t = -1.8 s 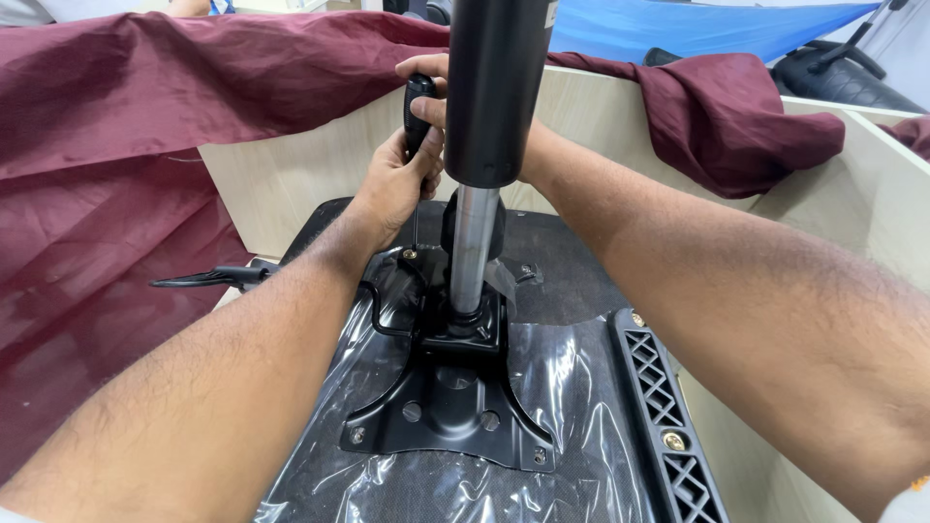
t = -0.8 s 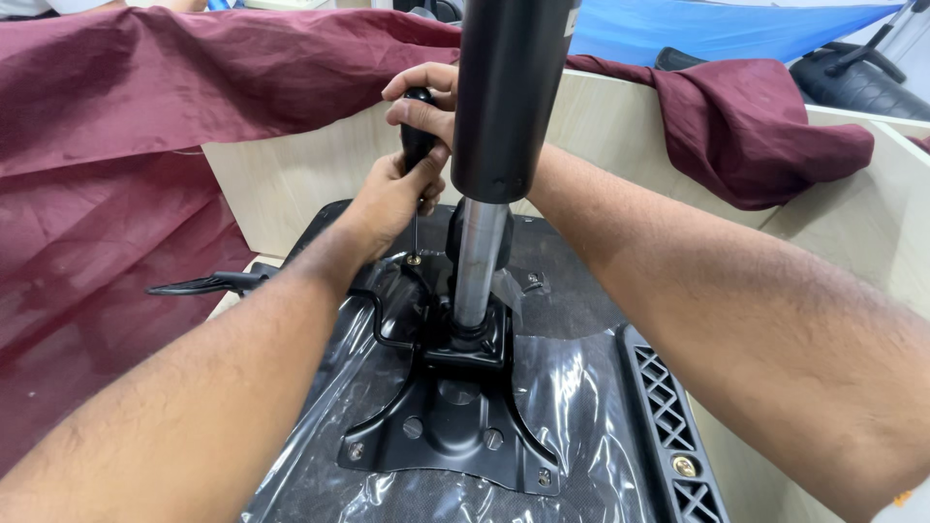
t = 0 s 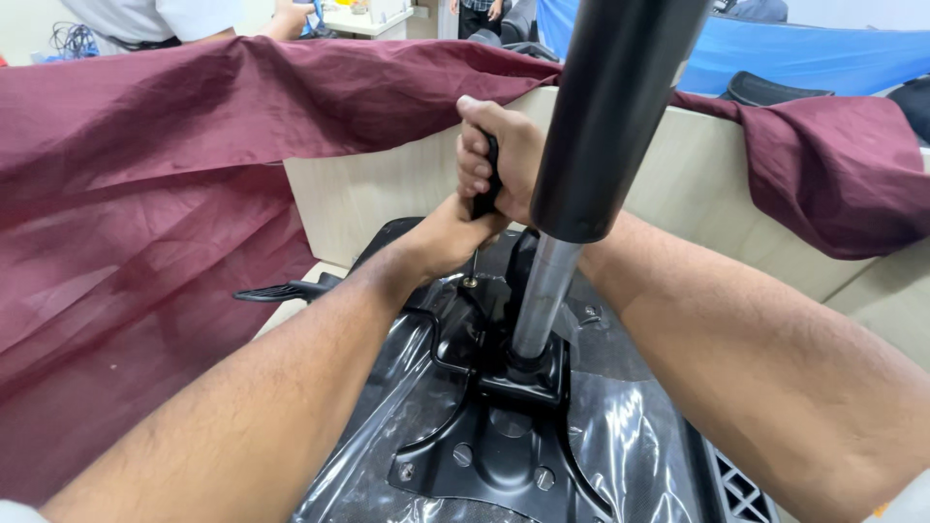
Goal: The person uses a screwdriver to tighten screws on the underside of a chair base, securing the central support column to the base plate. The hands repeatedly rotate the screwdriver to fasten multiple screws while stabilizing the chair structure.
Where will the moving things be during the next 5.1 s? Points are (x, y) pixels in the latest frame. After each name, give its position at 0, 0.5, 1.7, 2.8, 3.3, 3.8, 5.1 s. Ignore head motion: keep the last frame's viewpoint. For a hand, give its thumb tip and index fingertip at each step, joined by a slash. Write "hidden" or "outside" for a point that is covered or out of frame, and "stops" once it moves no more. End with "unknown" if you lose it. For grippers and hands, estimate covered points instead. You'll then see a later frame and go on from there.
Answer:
black ribbed-handle screwdriver: (482, 203) (495, 202) (456, 188) (466, 185) (499, 171) (490, 177) (405, 298)
chair support column with mounting plate: (559, 254) (559, 254) (559, 254) (559, 254) (559, 254) (559, 254) (585, 236)
left hand: (508, 216)/(501, 222) (521, 205)/(519, 223) (496, 195)/(485, 202) (500, 188)/(491, 208) (534, 182)/(524, 197) (514, 186)/(503, 186) (423, 329)/(393, 322)
right hand: (466, 97)/(489, 143) (493, 69)/(492, 129) (417, 69)/(447, 140) (401, 65)/(443, 120) (483, 60)/(499, 117) (468, 71)/(486, 134) (528, 182)/(548, 213)

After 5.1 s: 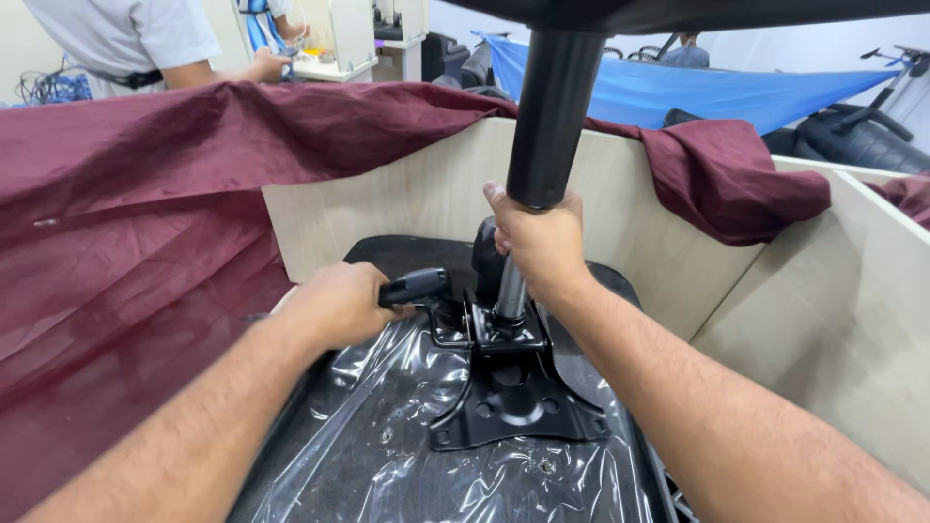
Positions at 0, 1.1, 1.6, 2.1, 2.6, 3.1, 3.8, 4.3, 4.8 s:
black ribbed-handle screwdriver: (392, 292) (410, 287) (303, 212) (286, 287) (293, 290) (289, 292) (461, 216) (441, 219) (444, 220)
chair support column with mounting plate: (529, 218) (543, 200) (555, 205) (552, 220) stops
black plastic-wrapped chair seat: (450, 414) (450, 414) (450, 414) (462, 426) (476, 431) (483, 439) (497, 448) (483, 436) (483, 436)
left hand: (409, 315)/(382, 314) (421, 310)/(396, 301) (345, 190)/(363, 205) (316, 288)/(301, 306) (321, 292)/(313, 317) (317, 294)/(300, 299) (479, 210)/(478, 204) (457, 214)/(452, 195) (460, 215)/(452, 191)
right hand: (485, 185)/(502, 207) (500, 185)/(521, 185) (514, 201)/(537, 197) (684, 512)/(718, 472) outside/(726, 479) outside/(756, 488) outside/(712, 457) (662, 516)/(692, 450) outside/(686, 451)

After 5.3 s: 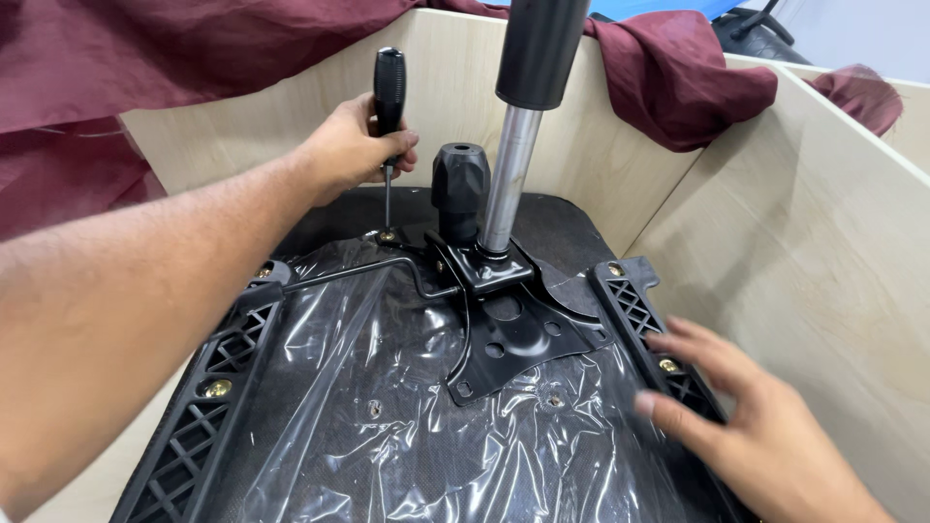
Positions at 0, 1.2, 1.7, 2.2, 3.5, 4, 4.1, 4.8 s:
black ribbed-handle screwdriver: (388, 135) (371, 132) (363, 138) (352, 134) (364, 133) (341, 139) (373, 158) (205, 225)
chair support column with mounting plate: (519, 131) (519, 131) (519, 131) (519, 131) (519, 131) (519, 131) (519, 131) (473, 135)
black plastic-wrapped chair seat: (450, 381) (450, 381) (450, 381) (450, 381) (450, 381) (450, 381) (450, 381) (432, 374)
left hand: (409, 134)/(401, 127) (384, 149)/(375, 145) (392, 158)/(373, 146) (378, 156)/(370, 161) (388, 150)/(377, 162) (377, 147)/(380, 155) (383, 160)/(381, 163) (226, 241)/(207, 251)
right hand: (632, 397)/(649, 336) outside/(358, 51) outside/(345, 55) outside/(324, 46) outside/(353, 48) (285, 34)/(301, 38) (387, 149)/(411, 104) (413, 99)/(442, 148)

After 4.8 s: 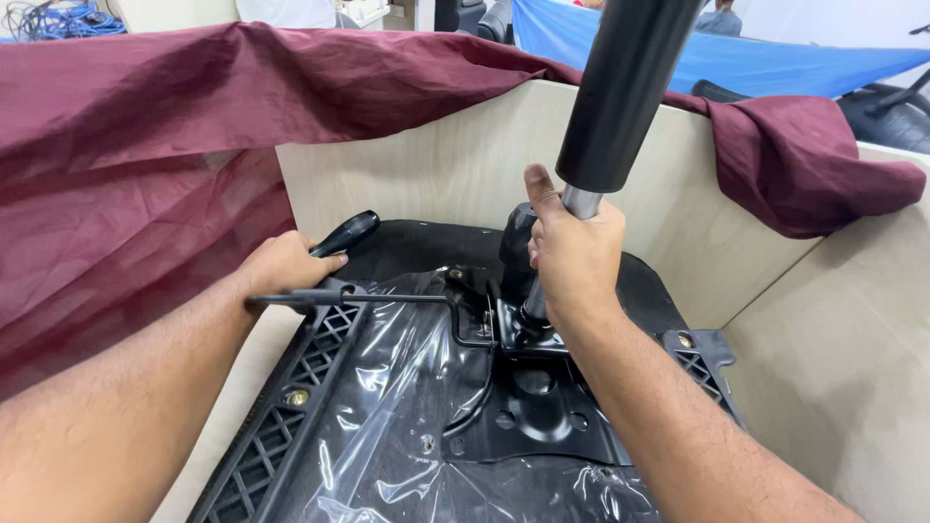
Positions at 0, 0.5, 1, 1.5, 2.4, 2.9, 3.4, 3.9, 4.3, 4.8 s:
black ribbed-handle screwdriver: (327, 245) (319, 245) (312, 245) (308, 242) (459, 167) (463, 179) (461, 177) (462, 187) (455, 169) (469, 181)
chair support column with mounting plate: (580, 203) (604, 195) (608, 190) (598, 195) (596, 207) (597, 207) (596, 206) (588, 206) stops
left hand: (341, 261)/(323, 267) (322, 265)/(317, 264) (329, 261)/(323, 275) (323, 258)/(321, 275) (482, 146)/(472, 132) (488, 131)/(479, 151) (461, 125)/(472, 144) (493, 143)/(487, 139) (475, 132)/(459, 136) (498, 148)/(491, 159)
right hand: (534, 170)/(551, 213) (554, 172)/(572, 197) (553, 177)/(575, 195) (544, 182)/(564, 200) (543, 190)/(557, 213) (543, 189)/(556, 209) (540, 193)/(557, 214) (534, 191)/(548, 216) stops

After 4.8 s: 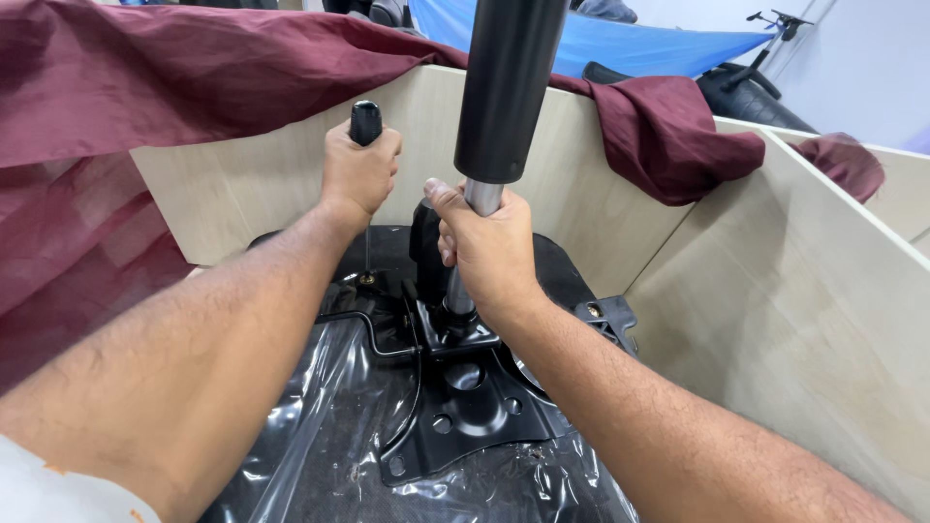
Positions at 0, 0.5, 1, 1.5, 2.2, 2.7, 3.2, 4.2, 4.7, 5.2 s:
black ribbed-handle screwdriver: (366, 174) (364, 183) (365, 183) (345, 163) (380, 220) (329, 212) (276, 233) (432, 414) (406, 397) (406, 397)
black smooth-handle screwdriver: hidden hidden hidden hidden hidden hidden (695, 234) (651, 269) (445, 231) (340, 146)
left hand: (394, 137)/(387, 149) (395, 138)/(380, 146) (401, 139)/(389, 142) (362, 129)/(348, 132) (451, 178)/(443, 183) (391, 147)/(390, 155) (310, 150)/(297, 141) (476, 442)/(488, 384) (466, 256)/(471, 168) (364, 104)/(353, 110)
right hand: (429, 183)/(445, 211) (429, 180)/(443, 208) (426, 183)/(444, 208) (425, 179)/(448, 208) (634, 411)/(638, 401) (630, 424)/(631, 410) (719, 256)/(721, 232) (752, 238)/(743, 246) (434, 178)/(478, 103) (471, 132)/(467, 129)

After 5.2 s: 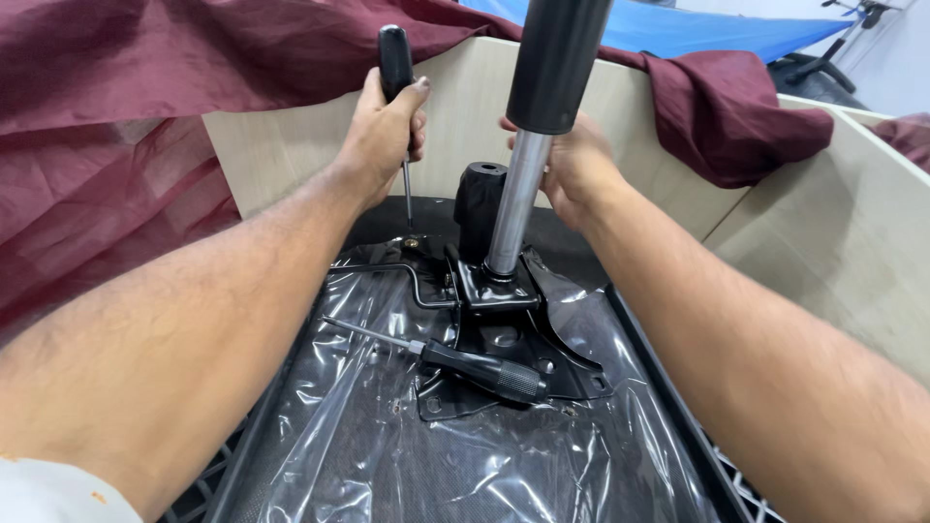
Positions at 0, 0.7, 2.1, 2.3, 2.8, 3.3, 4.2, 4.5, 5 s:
black smooth-handle screwdriver: (400, 119) (402, 140) (418, 138) (413, 134) (428, 123) (407, 117) (419, 118) (420, 129) (425, 141)
left hand: (425, 79)/(414, 85) (418, 91)/(422, 104) (455, 113)/(458, 117) (448, 116)/(451, 117) (461, 139)/(462, 143) (432, 116)/(436, 126) (437, 130)/(432, 139) (449, 137)/(451, 146) (449, 152)/(464, 158)
right hand: (526, 108)/(522, 107) (415, 87)/(414, 71) (407, 74)/(416, 58) (401, 71)/(403, 55) (390, 33)/(415, 68) (381, 42)/(380, 56) (376, 36)/(387, 68) (397, 28)/(394, 70) (625, 26)/(602, 80)

